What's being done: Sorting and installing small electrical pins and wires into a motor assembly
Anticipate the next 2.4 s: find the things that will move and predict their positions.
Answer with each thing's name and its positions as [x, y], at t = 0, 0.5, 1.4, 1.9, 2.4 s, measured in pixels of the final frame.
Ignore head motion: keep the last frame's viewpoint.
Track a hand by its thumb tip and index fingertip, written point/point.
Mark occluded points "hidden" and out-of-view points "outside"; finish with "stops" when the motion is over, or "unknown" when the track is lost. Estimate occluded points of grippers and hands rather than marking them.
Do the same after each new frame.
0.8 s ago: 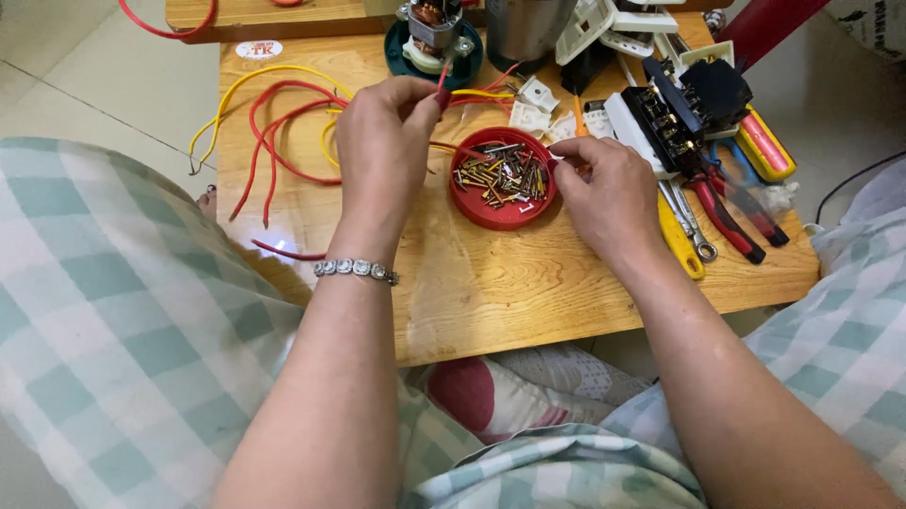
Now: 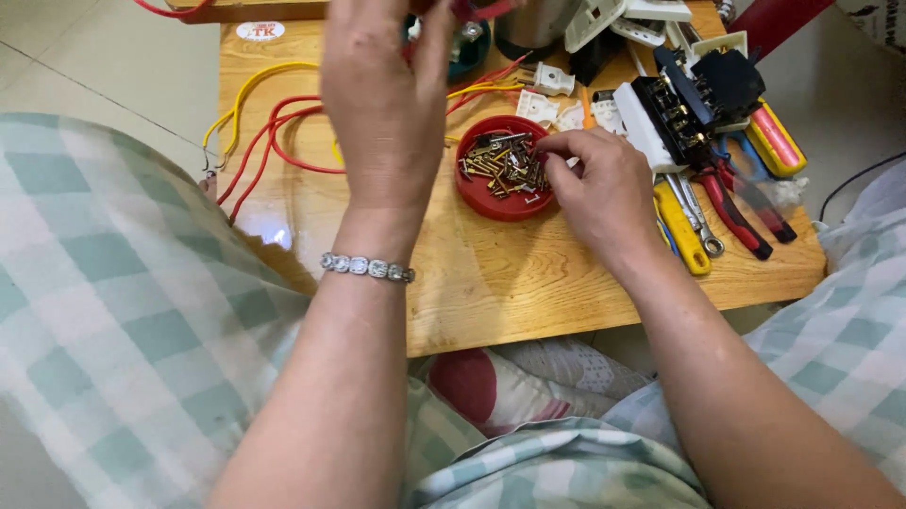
short red wire with stripped tip: [474, 11] [515, 172] [487, 136] [479, 145] [479, 148]
left hand: [452, 9]/outside [499, 157]/[518, 145] [461, 144]/[473, 148] [465, 185]/[462, 189] [457, 179]/[458, 185]
right hand: [557, 161]/[543, 151] [587, 160]/[580, 150] [522, 185]/[518, 175] [514, 193]/[506, 168] [517, 197]/[509, 181]

